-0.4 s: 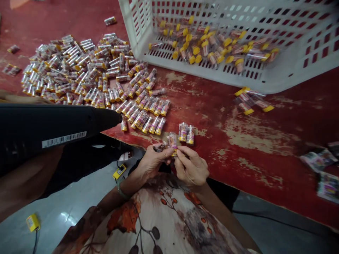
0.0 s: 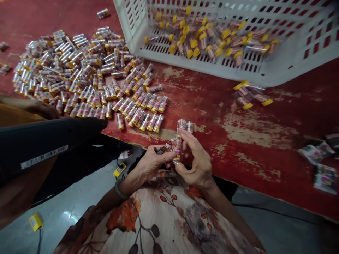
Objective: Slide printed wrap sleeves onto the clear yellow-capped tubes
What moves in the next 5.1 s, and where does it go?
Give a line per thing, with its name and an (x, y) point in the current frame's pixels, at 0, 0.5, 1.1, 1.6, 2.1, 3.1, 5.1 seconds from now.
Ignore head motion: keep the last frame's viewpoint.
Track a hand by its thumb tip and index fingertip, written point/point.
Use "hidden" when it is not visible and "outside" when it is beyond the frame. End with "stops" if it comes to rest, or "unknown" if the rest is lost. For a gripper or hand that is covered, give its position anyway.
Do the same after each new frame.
stack of printed wrap sleeves: (163, 149) (164, 150) (165, 152) (166, 149) (165, 150) (166, 132) (164, 136)
clear yellow-capped tube: (177, 148) (176, 152) (179, 154) (179, 151) (179, 153) (171, 128) (180, 130)
left hand: (177, 153)/(175, 155) (177, 155)/(175, 156) (180, 156)/(177, 158) (181, 153)/(178, 156) (179, 155)/(178, 157) (176, 134)/(172, 137) (170, 127)/(168, 132)
right hand: (178, 159)/(181, 137) (179, 162)/(180, 140) (181, 165)/(183, 144) (180, 161)/(182, 141) (179, 163)/(181, 143) (251, 113)/(252, 105) unknown

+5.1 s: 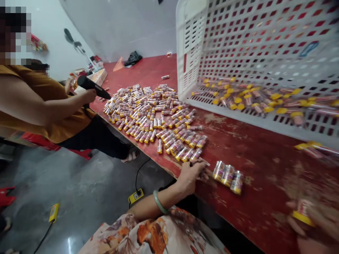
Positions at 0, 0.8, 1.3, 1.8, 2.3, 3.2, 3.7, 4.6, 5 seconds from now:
stack of printed wrap sleeves: (200, 168) (215, 188) (204, 181) (196, 176) (198, 178) (199, 176) (200, 176) (207, 191) (209, 193)
clear yellow-capped tube: hidden (269, 189) (260, 204) (246, 213) (230, 210) (228, 204) (230, 207) (230, 196) (233, 200)
left hand: (208, 161)/(206, 167) (233, 190)/(230, 190) (221, 179)/(213, 180) (205, 174)/(201, 174) (211, 173)/(206, 173) (218, 185)/(210, 178) (217, 185)/(212, 184) (230, 205)/(223, 199) (233, 208)/(226, 202)

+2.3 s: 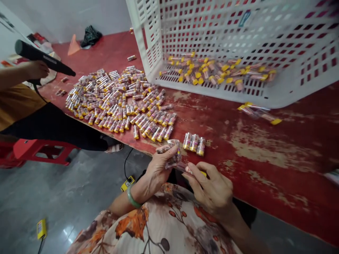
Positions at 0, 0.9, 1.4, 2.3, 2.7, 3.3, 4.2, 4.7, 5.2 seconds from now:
stack of printed wrap sleeves: (169, 153) (170, 151) (170, 152) (177, 162) (178, 163) (178, 164) (181, 165) (180, 166) (183, 177)
clear yellow-capped tube: (194, 171) (192, 167) (194, 170) (192, 161) (194, 163) (192, 162) (195, 164) (194, 166) (197, 181)
left hand: (178, 146)/(176, 147) (184, 155)/(179, 151) (184, 155)/(181, 155) (194, 168)/(190, 165) (196, 170)/(192, 167) (194, 169)/(193, 169) (196, 172)/(194, 167) (199, 178)/(195, 171) (198, 184)/(196, 183)
right hand: (189, 173)/(190, 166) (187, 168)/(190, 166) (188, 171)/(187, 170) (200, 171)/(195, 167) (203, 174)/(199, 168) (206, 180)/(204, 169) (201, 179)/(200, 170) (202, 181)/(198, 173) (209, 184)/(193, 171)

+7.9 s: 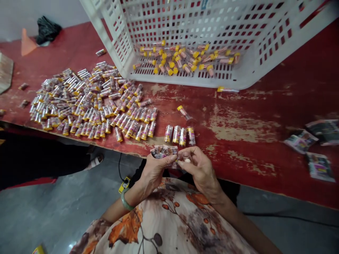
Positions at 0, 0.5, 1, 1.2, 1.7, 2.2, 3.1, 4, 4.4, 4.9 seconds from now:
stack of printed wrap sleeves: (164, 152) (156, 158) (139, 158) (151, 154) (151, 153) (154, 154) (162, 161) (163, 160) (167, 167) (162, 157)
clear yellow-capped tube: (186, 162) (180, 164) (181, 178) (181, 186) (176, 177) (170, 170) (176, 164) (175, 161) (177, 176) (209, 134)
left hand: (178, 156)/(173, 152) (165, 159)/(163, 151) (150, 159)/(146, 146) (158, 152)/(155, 144) (160, 152)/(157, 148) (166, 158)/(162, 153) (180, 170)/(175, 160) (181, 172)/(176, 162) (182, 182)/(180, 171) (167, 153)/(169, 155)
right hand: (181, 161)/(185, 157) (174, 159)/(180, 151) unknown

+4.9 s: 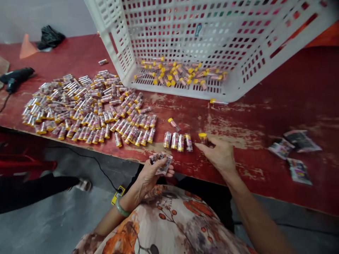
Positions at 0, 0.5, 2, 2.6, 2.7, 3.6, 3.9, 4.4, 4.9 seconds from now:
stack of printed wrap sleeves: (161, 162) (157, 155) (167, 155) (167, 159) (162, 157) (163, 160) (172, 168) (167, 161) (160, 161)
clear yellow-capped tube: (204, 140) (196, 141) stops
clear yellow-capped tube: (174, 124) (173, 124) (196, 164) (199, 166) (202, 170) (200, 181) (209, 155) (202, 181) (191, 184)
left hand: (167, 158)/(168, 160) (166, 156)/(165, 157) (181, 159)/(175, 156) (177, 161)/(173, 155) (176, 160)/(171, 154) (175, 161)/(170, 155) (186, 177)/(180, 166) (177, 160)/(174, 156) (175, 161)/(171, 157)
right hand: (195, 142)/(200, 144) (177, 123)/(182, 124) (187, 165)/(188, 161) (191, 164)/(189, 159) (199, 166)/(191, 158) (205, 183)/(204, 168) (218, 157)/(221, 148) (205, 187)/(214, 181) (191, 190)/(201, 189)

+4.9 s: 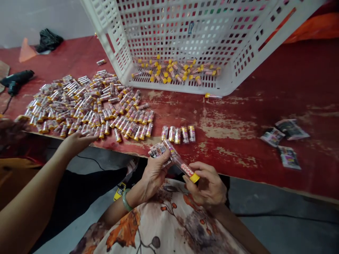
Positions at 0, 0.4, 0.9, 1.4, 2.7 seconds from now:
stack of printed wrap sleeves: (158, 151) (158, 151) (161, 151) (160, 154) (151, 154)
clear yellow-capped tube: (186, 170) (176, 158) (173, 153) (170, 152) (163, 150)
left hand: (171, 150)/(168, 147) (169, 152)/(165, 148) (172, 153)/(168, 151) (174, 156)/(168, 153) (107, 143)/(129, 141)
right hand: (186, 176)/(195, 173) (174, 170)/(183, 165) (181, 163)/(179, 158) (178, 161)/(175, 162) (173, 158)/(171, 158)

